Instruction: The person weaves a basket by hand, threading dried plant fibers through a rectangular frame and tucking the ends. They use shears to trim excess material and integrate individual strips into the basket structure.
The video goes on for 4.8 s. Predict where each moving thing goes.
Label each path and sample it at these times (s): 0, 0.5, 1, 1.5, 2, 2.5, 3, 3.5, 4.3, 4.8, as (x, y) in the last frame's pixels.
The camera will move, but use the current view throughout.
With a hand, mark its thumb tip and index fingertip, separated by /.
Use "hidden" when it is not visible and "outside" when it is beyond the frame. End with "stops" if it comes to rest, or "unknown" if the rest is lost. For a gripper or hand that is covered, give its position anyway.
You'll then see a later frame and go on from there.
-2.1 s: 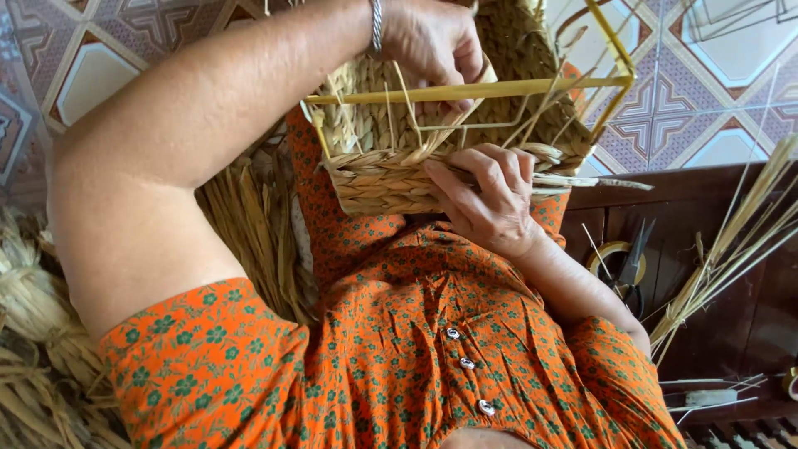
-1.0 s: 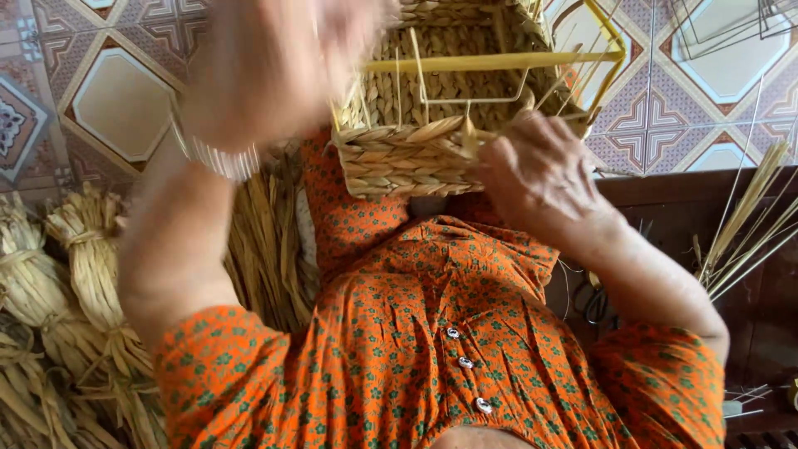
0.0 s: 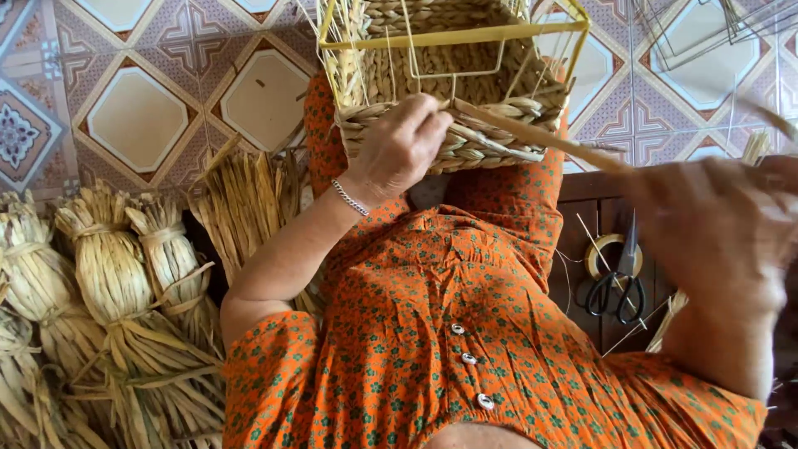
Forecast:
pale dried fiber strip: (549, 140) (531, 124) (464, 29) (444, 83) (496, 95) (488, 103) (500, 127) (513, 134) (524, 156) (509, 148)
left hand: (446, 124)/(446, 115) (447, 116)/(444, 105) (442, 127)/(440, 88) (452, 136)/(456, 109) (427, 131)/(434, 117) (451, 106)/(463, 100) (468, 106)/(455, 112) (504, 105)/(498, 103) (488, 120)/(485, 108) (486, 95)/(481, 78)
right hand: (636, 187)/(662, 203) (598, 140)/(606, 130) (466, 107)/(469, 106) (467, 99)/(463, 90) (513, 98)/(509, 92) (482, 122)/(496, 105) (513, 147)/(516, 145) (510, 151)/(515, 143) (537, 109)/(544, 101) (535, 129)/(547, 123)

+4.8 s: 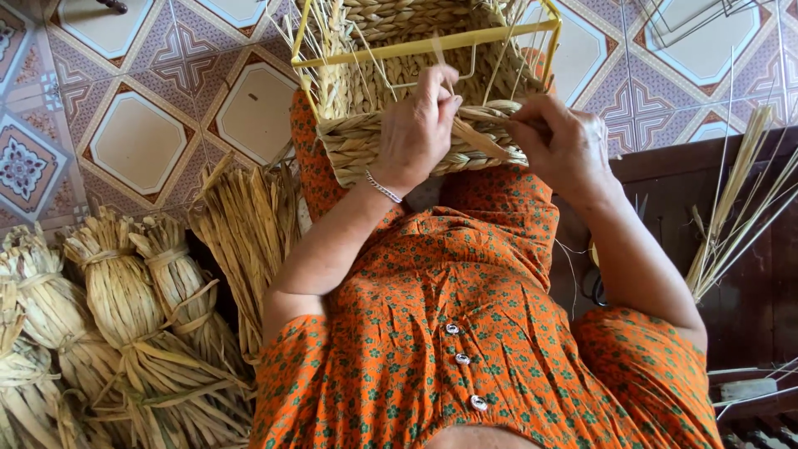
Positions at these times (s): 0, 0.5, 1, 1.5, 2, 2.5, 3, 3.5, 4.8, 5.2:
woven basket with yellow wire frame: (424, 77) (426, 76) (419, 78) (422, 80) (420, 80) (417, 76) (415, 75) (413, 75) (419, 111) (433, 107)
pale dried fiber strip: (486, 143) (500, 145) (486, 137) (605, 105) (499, 103) (518, 113) (510, 112) hidden hidden hidden
left hand: (458, 92)/(450, 77) (460, 90)/(453, 69) (472, 97)/(471, 68) (486, 139)/(492, 106) (468, 110)/(468, 113) (473, 76)/(492, 48) (465, 119)/(506, 68) (509, 127)/(509, 102) (492, 117)/(488, 82) (254, 221)/(247, 217)
right hand: (510, 121)/(521, 114) (529, 123)/(538, 124) (499, 155)/(516, 145) (542, 114)/(552, 116) (505, 98)/(534, 89) (514, 140)/(528, 120) (523, 119)/(537, 116) (525, 104)/(532, 96) (541, 116)/(562, 118) (553, 97)/(572, 105)

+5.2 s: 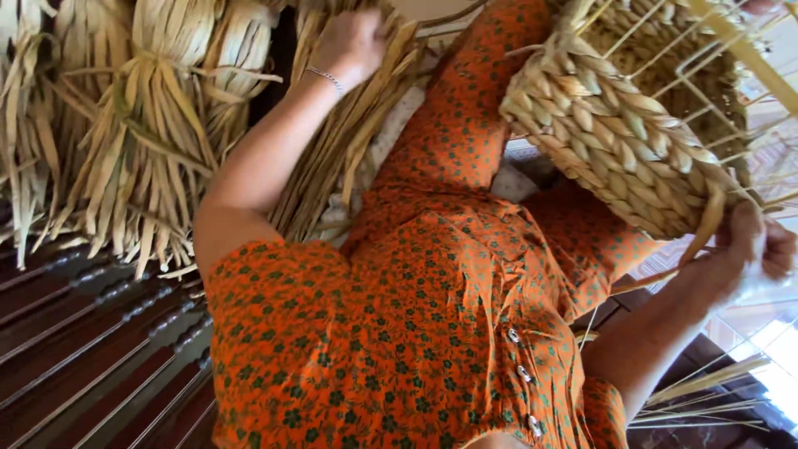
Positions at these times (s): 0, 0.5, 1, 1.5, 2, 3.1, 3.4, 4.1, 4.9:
woven basket with yellow wire frame: (642, 112) (649, 110) (671, 92) (745, 105) (776, 87) (750, 69) (762, 63) (727, 56) (745, 63)
long dried fiber strip: hidden hidden (477, 64) (763, 308) outside outside outside outside outside
pale dried fiber strip: hidden hidden hidden (776, 233) outside outside stops
left hand: (390, 36)/(387, 25) (356, 58)/(359, 56) (430, 97)/(429, 94) (681, 179)/(699, 168) (778, 173)/outside (781, 177)/outside outside (789, 199)/(776, 167) (780, 163)/outside
right hand: (750, 214)/(753, 235) (750, 220)/(765, 239) (728, 212)/(749, 201) outside outside outside outside outside outside

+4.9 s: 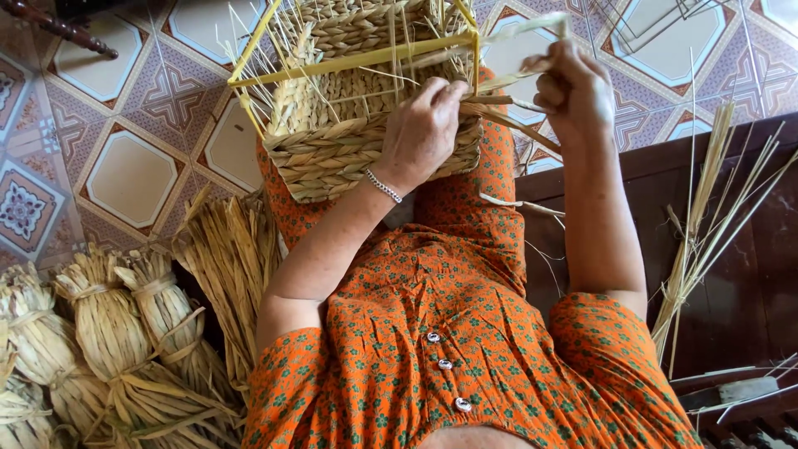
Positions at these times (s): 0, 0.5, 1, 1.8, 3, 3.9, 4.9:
long dried fiber strip: (517, 31) (596, 87) (320, 215) (392, 239) (434, 276) (365, 156) (437, 155)
left hand: (454, 103)/(464, 86) (505, 93)/(519, 59) (464, 100)/(463, 88) (455, 126)/(472, 102) (419, 130)/(425, 112) (382, 254)/(392, 234) (392, 108)/(402, 89)
right hand: (559, 49)/(549, 58) (651, 95)/(689, 66) (489, 129)/(502, 114) (487, 68)/(500, 47) (435, 195)/(418, 189) (468, 85)/(472, 65) (470, 111)/(466, 104)

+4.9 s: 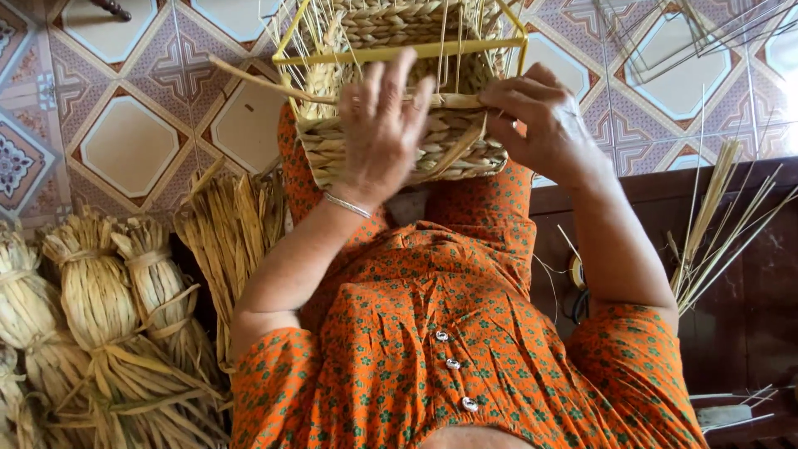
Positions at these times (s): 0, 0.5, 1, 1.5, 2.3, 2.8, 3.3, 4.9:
woven basket with yellow wire frame: (401, 87) (404, 82) (400, 82) (399, 80) (398, 85) (402, 89) (400, 88) (388, 127)
long dried fiber strip: (455, 150) (456, 140) (278, 116) (369, 109) (341, 110) (337, 158) (300, 165) (378, 215)
left hand: (417, 97)/(431, 79) (434, 156)/(425, 134) (389, 116)/(393, 106) (440, 101)/(449, 60) (443, 145)/(438, 123) (394, 139)/(394, 127) (399, 126)/(394, 100) unknown
right hand: (493, 110)/(491, 102) (493, 78)/(494, 77) (465, 100)/(467, 95) (480, 98)/(484, 89) (458, 102)/(462, 100) (459, 86)/(474, 97) (455, 113)/(447, 98) (456, 110)/(449, 113)

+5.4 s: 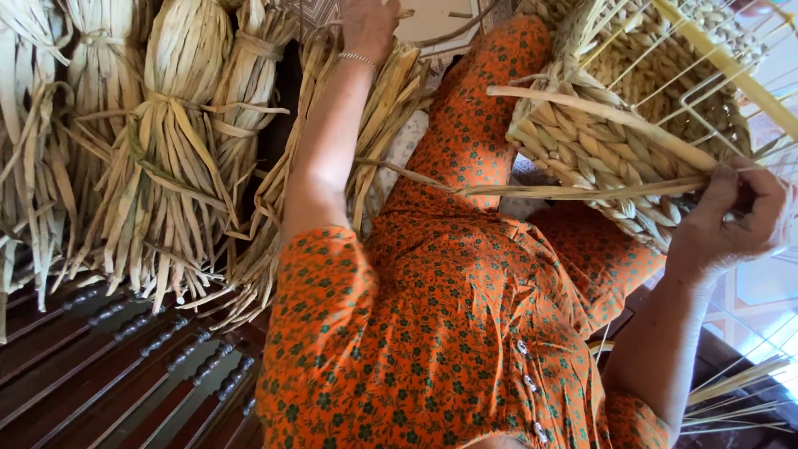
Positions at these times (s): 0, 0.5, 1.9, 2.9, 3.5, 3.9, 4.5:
woven basket with yellow wire frame: (642, 118) (674, 122) (749, 129) (757, 140) (743, 146) (737, 148) (749, 136)
long dried fiber strip: (536, 192) (555, 186) (639, 183) (645, 278) (617, 264) (635, 290) (732, 100)
broad dried fiber strip: hidden hidden (661, 120) (619, 118) (608, 136) (589, 147) (598, 139)
right hand: (727, 183)/(733, 174) (747, 178)/(758, 174) (763, 177)/(780, 154) (702, 212)/(733, 226) (656, 214)/(695, 238) (675, 226)/(708, 233) (707, 217)/(748, 220)

